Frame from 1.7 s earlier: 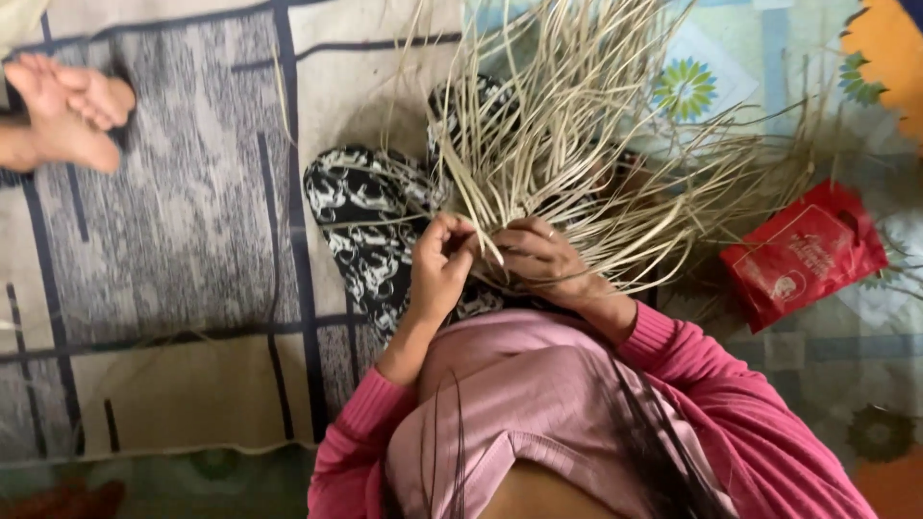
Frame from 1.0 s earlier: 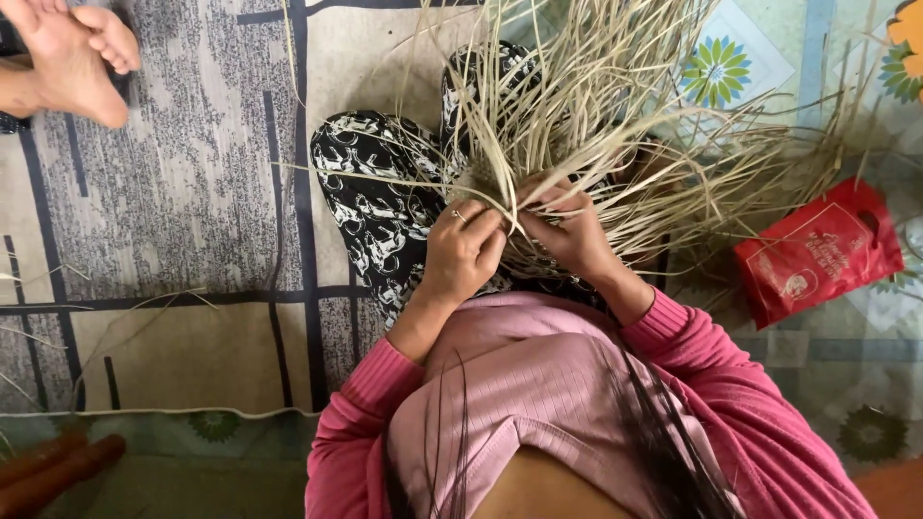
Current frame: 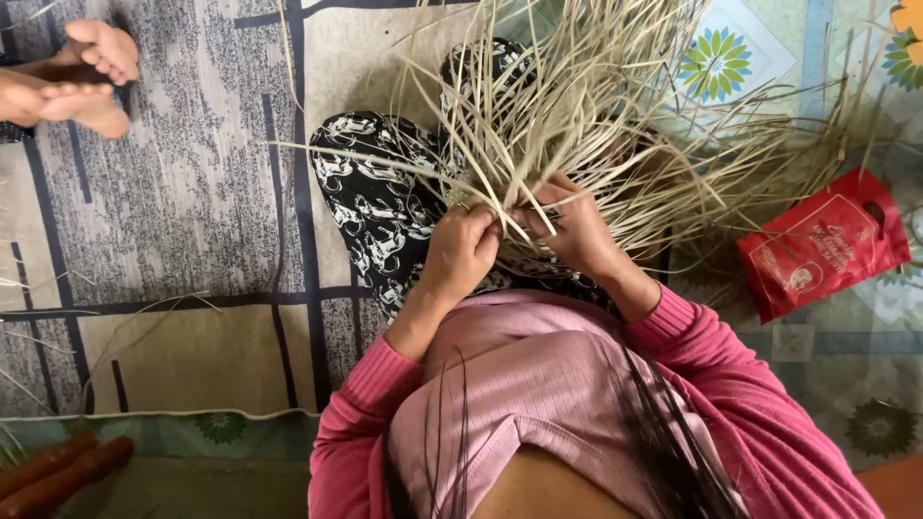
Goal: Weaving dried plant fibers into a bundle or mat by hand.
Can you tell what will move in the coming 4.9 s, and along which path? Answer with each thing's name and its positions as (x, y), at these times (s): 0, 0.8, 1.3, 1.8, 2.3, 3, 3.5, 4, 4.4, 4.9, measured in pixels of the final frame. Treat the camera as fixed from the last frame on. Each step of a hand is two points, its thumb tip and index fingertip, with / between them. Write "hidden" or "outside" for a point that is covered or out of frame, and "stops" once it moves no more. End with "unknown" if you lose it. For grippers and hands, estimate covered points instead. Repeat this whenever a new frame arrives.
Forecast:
partly woven straw piece with long loose fibers: (548, 159) (549, 156) (551, 156) (551, 155) (548, 158) (545, 165) (543, 162) (572, 137) (553, 151) (547, 159)
left hand: (502, 224)/(504, 230) (504, 215)/(503, 220) (504, 202)/(502, 209) (520, 207)/(516, 211) (522, 208)/(528, 211) (523, 177)/(515, 189) (507, 178)/(506, 181) (525, 176)/(518, 196) (507, 152)/(502, 180) (508, 190)/(505, 209)
right hand: (507, 214)/(511, 202) (514, 207)/(521, 198) (527, 215)/(529, 218) (526, 198)/(524, 193) (540, 195)/(542, 192) (562, 158)/(559, 149) (740, 132)/(823, 70) (525, 209)/(534, 218) (578, 248)/(573, 240) (550, 216)/(557, 202)

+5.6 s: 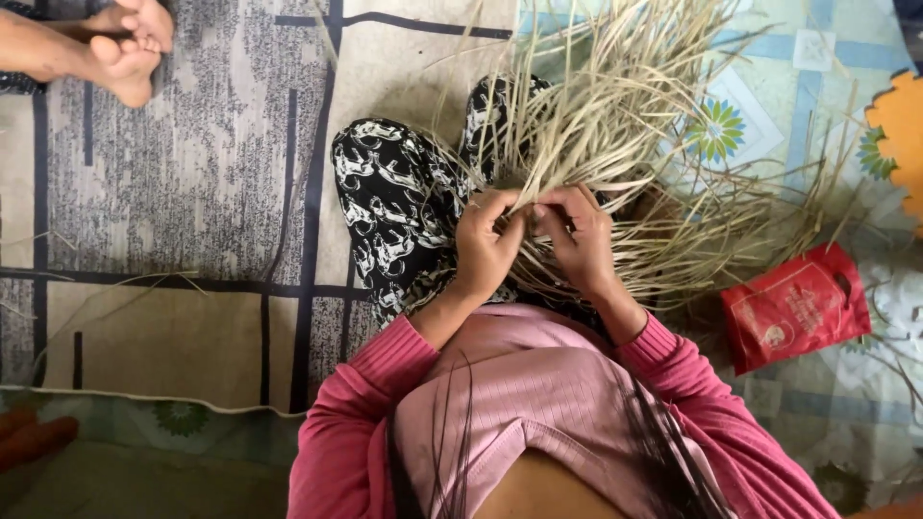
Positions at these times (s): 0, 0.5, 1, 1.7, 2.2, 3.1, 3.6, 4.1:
partly woven straw piece with long loose fibers: (570, 173) (556, 178) (573, 171) (551, 165) (555, 170) (553, 173) (559, 176) (568, 185)
left hand: (529, 204)/(530, 192) (471, 54)/(424, 18) (413, 262)/(401, 268) (518, 189)/(517, 188) (330, 207)/(325, 206) (422, 193)/(420, 187) (509, 198)/(492, 195) (520, 236)/(516, 231)
right hand: (536, 205)/(534, 199) (527, 214)/(527, 209) (550, 189)/(536, 177) (532, 196)/(525, 195) (524, 202)/(520, 199) (525, 206)/(524, 207) (522, 213)/(526, 198) (551, 231)/(550, 242)

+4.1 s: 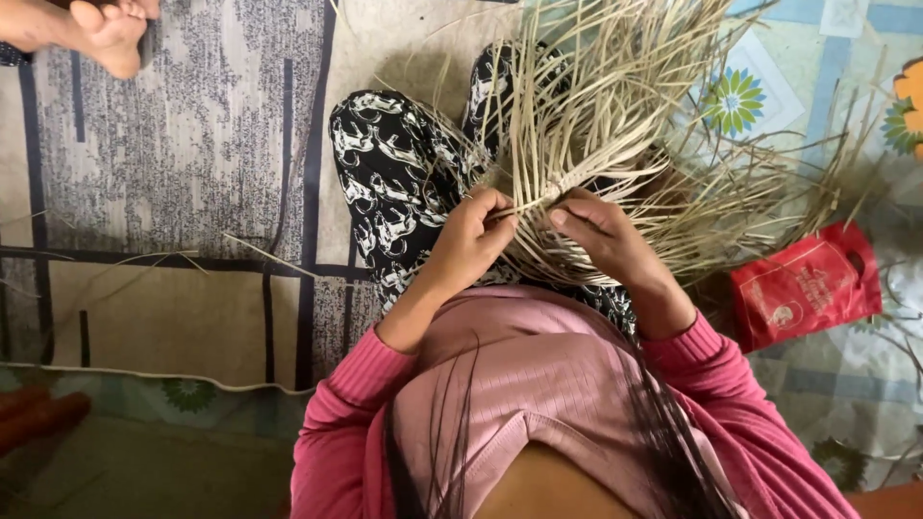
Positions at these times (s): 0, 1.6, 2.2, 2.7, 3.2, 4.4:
partly woven straw piece with long loose fibers: (570, 173) (572, 182) (568, 181) (568, 181) (564, 184) (602, 159)
left hand: (518, 226)/(514, 221) (544, 228)/(522, 218) (508, 226)/(508, 224) (511, 240)/(515, 243) (509, 231)/(510, 234) (527, 224)/(523, 237)
right hand: (551, 222)/(549, 233) (589, 239)/(594, 225) (521, 237)/(512, 231) (518, 235)/(522, 229) (532, 269)/(521, 254) (531, 218)/(533, 213)

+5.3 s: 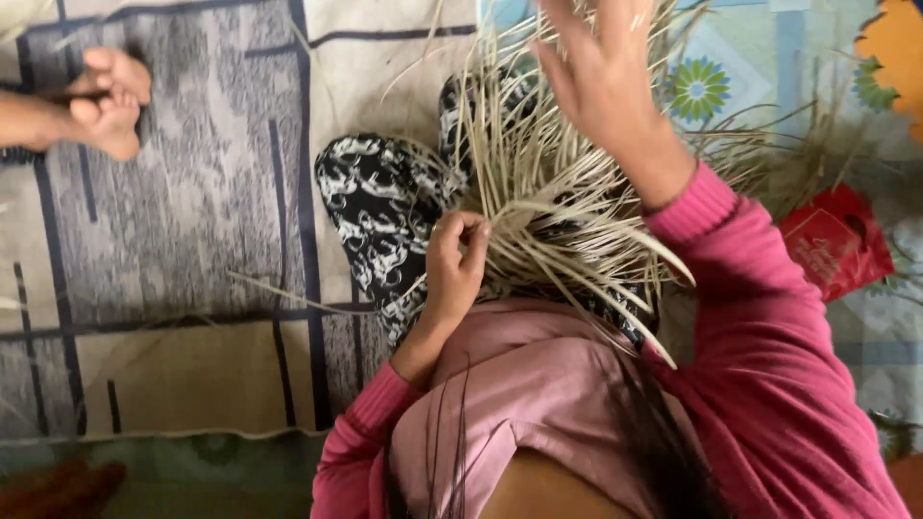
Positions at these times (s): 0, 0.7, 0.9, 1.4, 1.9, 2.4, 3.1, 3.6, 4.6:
partly woven straw piece with long loose fibers: (531, 202) (531, 181) (529, 182) (530, 176) (531, 179) (528, 180) (524, 192) (527, 183) (531, 181)
left hand: (489, 228)/(487, 228) (488, 223)/(492, 229) (490, 226)/(491, 230) (494, 223)/(490, 225) (492, 225)/(492, 228) (494, 231)/(489, 232) (493, 229)/(488, 229) (510, 225)/(500, 235) (491, 239)/(492, 240)

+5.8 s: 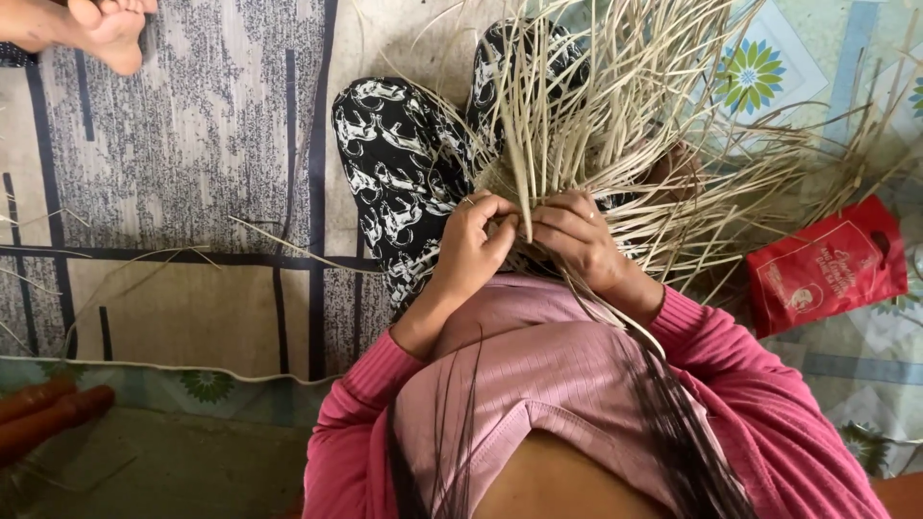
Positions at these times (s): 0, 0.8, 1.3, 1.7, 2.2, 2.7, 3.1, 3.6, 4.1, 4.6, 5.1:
left hand: (519, 218)/(523, 220) (523, 219)/(525, 220) (532, 220)/(526, 218) (532, 219)/(531, 217) (530, 219)/(527, 218) (537, 219)/(531, 217) (529, 219)/(525, 218) (523, 227)/(522, 222) (504, 205)/(501, 200) (523, 217)/(523, 211) (518, 212)/(521, 201)
right hand: (529, 235)/(526, 232) (545, 245)/(532, 223) (550, 206)/(540, 203) (536, 212)/(535, 205) (533, 209)/(530, 199) (542, 181)/(528, 181) (540, 200)/(542, 164) (529, 218)/(533, 178) (532, 227)/(528, 227) (529, 221)/(527, 214) (531, 238)/(526, 227)

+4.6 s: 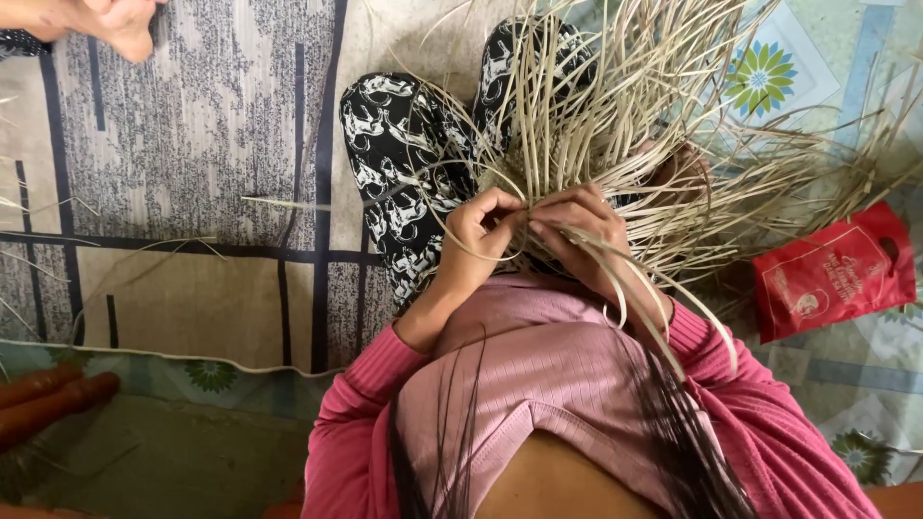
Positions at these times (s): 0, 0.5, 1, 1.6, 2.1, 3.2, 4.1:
partly woven straw piece with long loose fibers: (574, 159) (575, 161) (583, 158) (586, 159) (588, 158) (591, 162) (596, 165)
left hand: (529, 215)/(529, 209) (524, 210)/(528, 200) (542, 213)/(529, 197) (534, 215)/(538, 223) (555, 225)/(550, 213) (547, 229)/(555, 216) (552, 215)/(560, 215)
right hand: (535, 220)/(534, 212) (537, 236)/(532, 226) (543, 197)/(541, 194) (551, 214)/(554, 202) (561, 207)/(560, 210) (562, 212)/(565, 189) (561, 228)/(569, 209)

